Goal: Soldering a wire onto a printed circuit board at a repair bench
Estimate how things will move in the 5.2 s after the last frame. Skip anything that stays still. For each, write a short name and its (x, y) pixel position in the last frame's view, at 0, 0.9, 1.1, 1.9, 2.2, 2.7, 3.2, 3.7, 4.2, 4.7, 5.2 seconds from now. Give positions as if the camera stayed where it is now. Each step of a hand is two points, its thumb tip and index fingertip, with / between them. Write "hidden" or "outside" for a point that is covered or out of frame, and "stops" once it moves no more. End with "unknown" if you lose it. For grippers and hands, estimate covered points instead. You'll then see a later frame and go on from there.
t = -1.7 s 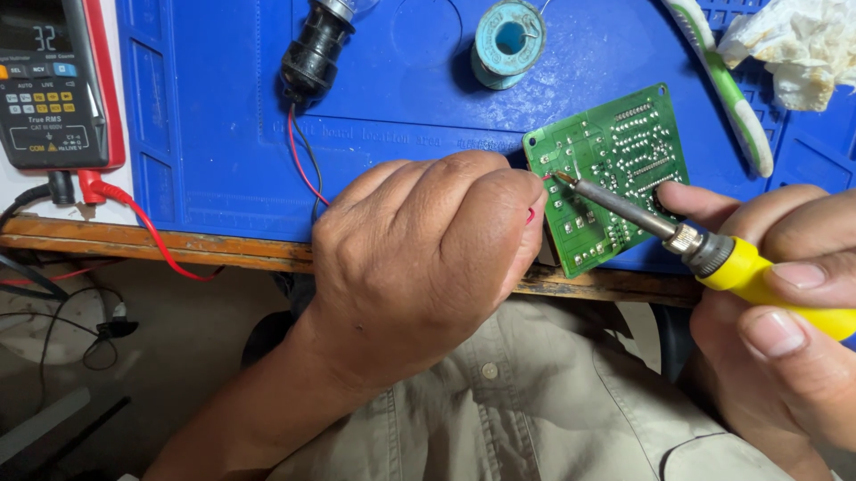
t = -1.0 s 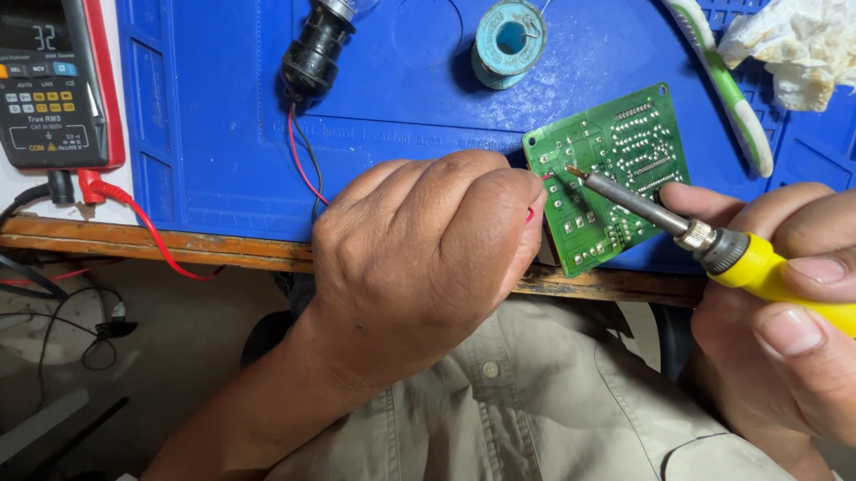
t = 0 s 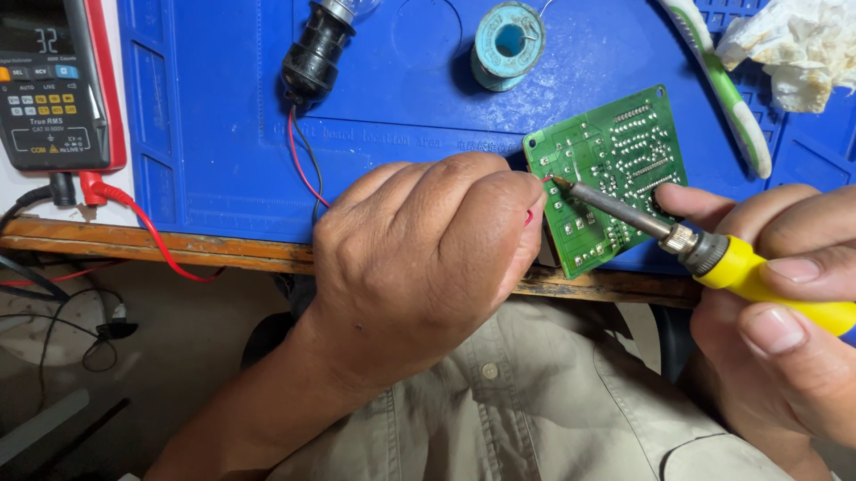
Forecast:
yellow and blue soldering iron: (733, 266) (753, 260) (760, 257) (781, 257) (802, 247) (757, 278) (757, 276) (753, 277) (761, 209) (780, 176) outside
green and brown circuit board: (606, 180) (606, 180) (606, 180) (606, 180) (606, 180) (606, 180) (606, 180) (606, 180) (601, 188) (617, 189) (749, 165)
light bulb in black socket: (322, 40) (322, 40) (322, 40) (322, 40) (322, 40) (322, 40) (322, 40) (322, 40) (322, 40) (322, 40) (318, 19)
thin red wire: (528, 216) (527, 192) (444, 248) (391, 276) (391, 276) (391, 276) (391, 276) (391, 276) (391, 276) (391, 276) (461, 176)
thin black wire: (318, 180) (318, 180) (318, 180) (318, 180) (409, 292) (461, 280) (467, 267) (460, 262) (437, 260) (428, 243) (402, 181)
left hand: (504, 178)/(517, 203) (515, 192)/(498, 213) (457, 202)/(454, 216) (460, 292)/(462, 309) (445, 342)/(453, 324) (508, 338)/(520, 332) (585, 338)/(559, 333) (576, 330)/(556, 332) (476, 330)/(470, 312) (470, 316)/(467, 301) (479, 300)/(482, 281)
right hand: (775, 328)/(796, 287) (792, 329)/(815, 279) (802, 328)/(823, 274) (834, 324)/(852, 266) outside (668, 332)/(762, 338) (694, 311)/(776, 338) (772, 329)/(692, 253) (600, 323)/(767, 248) (613, 295)/(786, 219) outside

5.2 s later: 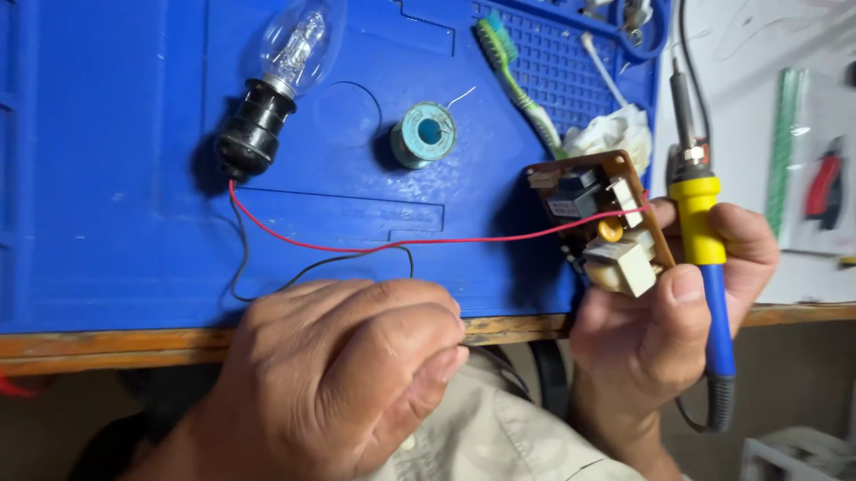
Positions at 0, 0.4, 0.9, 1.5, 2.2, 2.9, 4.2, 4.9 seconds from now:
yellow and blue soldering iron: (695, 204) (687, 187) (695, 165) (692, 163) (689, 160) (688, 159) (685, 154) (695, 161)
green and brown circuit board: (599, 223) (589, 221) (592, 199) (591, 195) (586, 194) stops
light bulb in black socket: (274, 94) (261, 104) (312, 119) (278, 86) stops
thin red wire: (435, 242) (419, 240) (463, 229) (475, 212) (471, 210) (468, 208) (462, 204) (471, 199)
thin black wire: (399, 250) (367, 244) (382, 236) (388, 224) (388, 210) (388, 208) (383, 198) (377, 184)
left hand: (450, 352)/(449, 334) (438, 334)/(425, 334) (440, 312)/(435, 316) (423, 298)/(441, 300) (428, 280)/(440, 288) (418, 282)/(440, 288) (428, 268)/(439, 274) (432, 260)/(430, 272)
right hand: (681, 281)/(724, 217) (710, 242)/(727, 194) (717, 212)/(726, 172) (714, 214)/(724, 172) (715, 209)/(723, 170) (714, 205)/(723, 170) (709, 200)/(721, 167) (706, 216)/(724, 178)

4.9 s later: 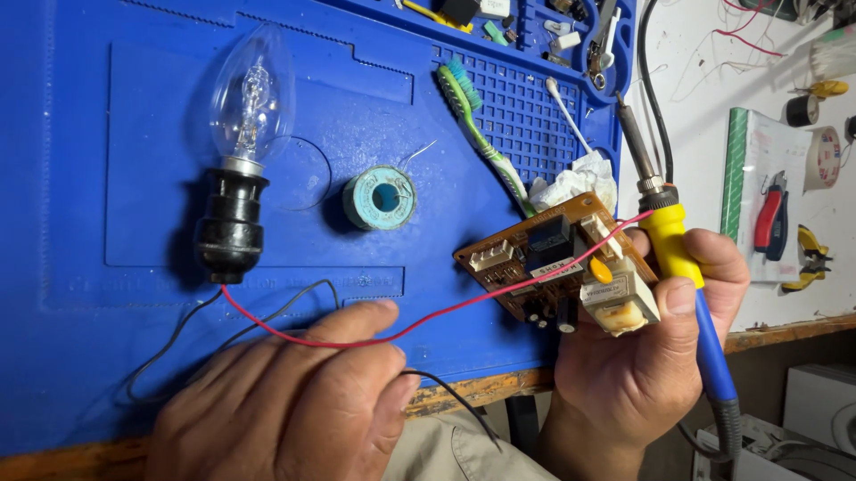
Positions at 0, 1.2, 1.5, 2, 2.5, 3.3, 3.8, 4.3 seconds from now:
yellow and blue soldering iron: (666, 230) (550, 322) (598, 321) (599, 322) (619, 327) (601, 311) (629, 302) (659, 302)
green and brown circuit board: (555, 265) (486, 335) (487, 328) (483, 329) (483, 329) (483, 329) (486, 315) (519, 345)
thin red wire: (435, 315) outside outside (222, 434) (151, 438) stops
thin black wire: (325, 283) (294, 437) outside outside (189, 377) stops
left hand: (391, 368)/(390, 368) (431, 453)/(424, 430) outside outside/(179, 477) (447, 471)/(429, 467) (471, 430)/(426, 316) (466, 403)/(434, 283) (479, 305)/(385, 377)
right hand: (679, 293)/(694, 247) (449, 431)/(536, 354) (503, 410)/(599, 353) (516, 396)/(613, 359) (568, 399)/(632, 360) (543, 393)/(614, 338) (576, 388)/(646, 328) (572, 379)/(670, 328)

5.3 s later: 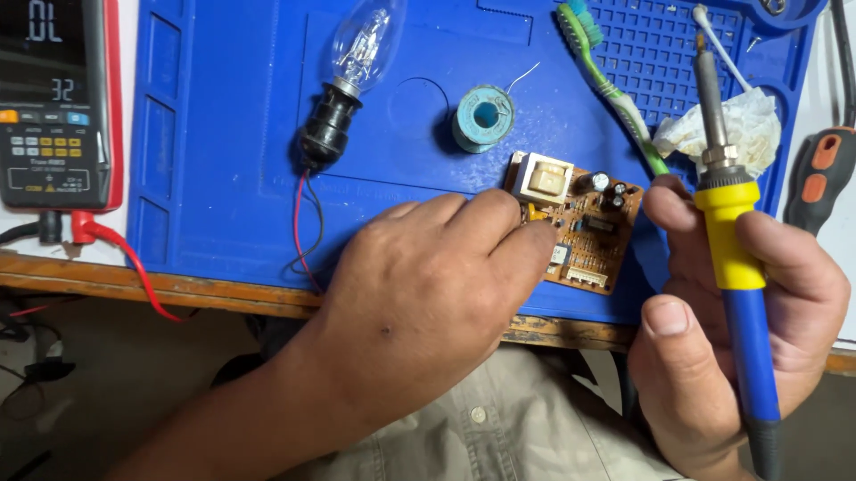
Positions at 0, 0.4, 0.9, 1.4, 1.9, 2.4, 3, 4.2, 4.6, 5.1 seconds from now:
yellow and blue soldering iron: (729, 214) (720, 250) (722, 264) (729, 273) (729, 274) (716, 269) (716, 271) (727, 273) stops
green and brown circuit board: (572, 222) (565, 232) (562, 233) (529, 226) (519, 224) (520, 219) (520, 217) (548, 215) stops
left hand: (525, 239)/(524, 263) (501, 245)/(501, 277) (525, 257)/(528, 256) (491, 228)/(496, 212) (478, 212)/(492, 199) (482, 200)/(491, 195) (488, 197)/(498, 191) (498, 191)/(504, 175) (503, 187)/(502, 172) (499, 185)/(498, 184)
right hand: (668, 316)/(756, 233) (704, 337)/(755, 257) (719, 349)/(759, 274) (728, 360)/(747, 265) (732, 362)/(763, 278) (729, 358)/(758, 278) (735, 364)/(757, 286) (723, 333)/(742, 260) (703, 349)/(757, 270) (737, 303)/(677, 238)

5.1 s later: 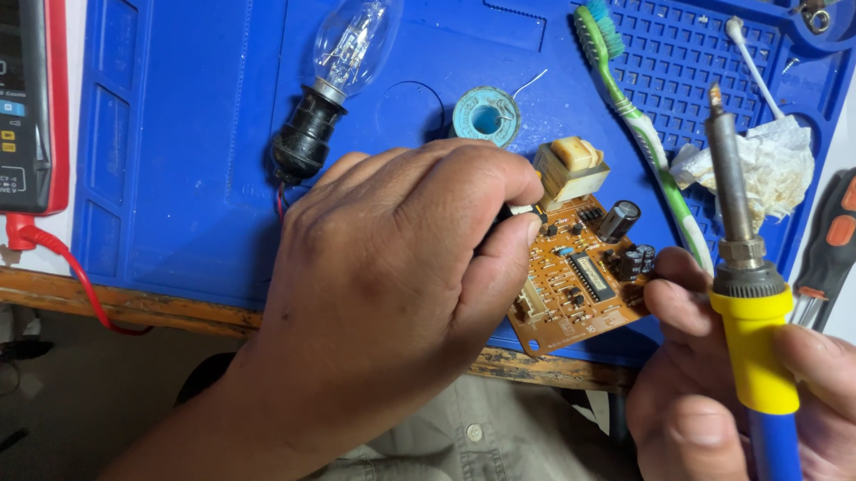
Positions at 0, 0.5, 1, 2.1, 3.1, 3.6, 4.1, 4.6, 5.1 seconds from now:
yellow and blue soldering iron: (754, 325) (733, 311) (749, 308) (774, 316) (778, 301) (779, 288) (790, 285) (741, 276) (734, 277)
green and brown circuit board: (568, 254) (563, 258) (571, 258) (573, 253) (567, 254) (557, 254) stops
left hand: (511, 219)/(510, 218) (508, 250)/(508, 227) (511, 238)/(508, 221) (499, 225)/(500, 213) (498, 236)/(510, 204) (489, 235)/(508, 212) (495, 237)/(512, 212) (496, 236)/(511, 210) (502, 236)/(512, 209)
right hand: (769, 362)/(701, 277) (642, 358)/(754, 322) (657, 367)/(780, 309) (677, 383)/(799, 309) (688, 380)/(812, 322) (703, 366)/(829, 313) (719, 361)/(836, 304) (692, 351)/(778, 288) (690, 347)/(776, 289)

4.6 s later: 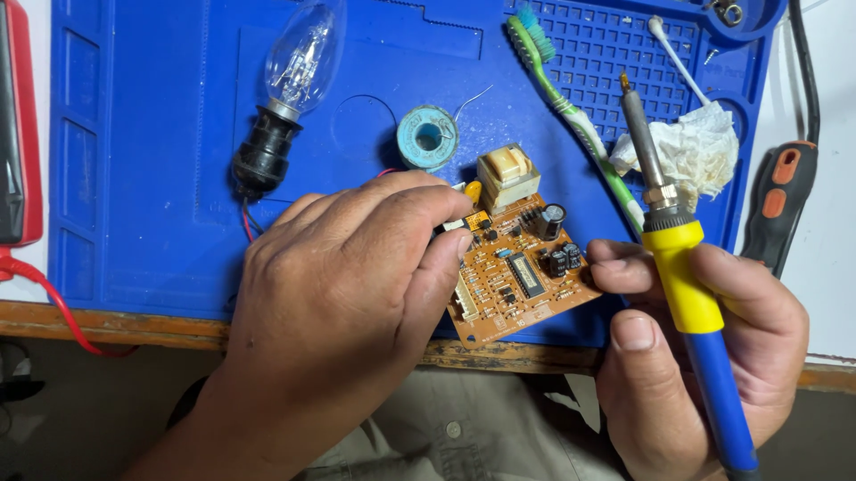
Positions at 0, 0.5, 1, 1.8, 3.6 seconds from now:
yellow and blue soldering iron: (677, 254) (671, 255) (716, 263) outside hidden
left hand: (448, 234)/(459, 209) (454, 234)/(460, 208) (496, 262)/(494, 250) (264, 436)/(287, 362) (255, 326)/(315, 321)
right hand: (639, 327)/(711, 262) (637, 324)/(709, 263) (690, 350)/(764, 258) unknown

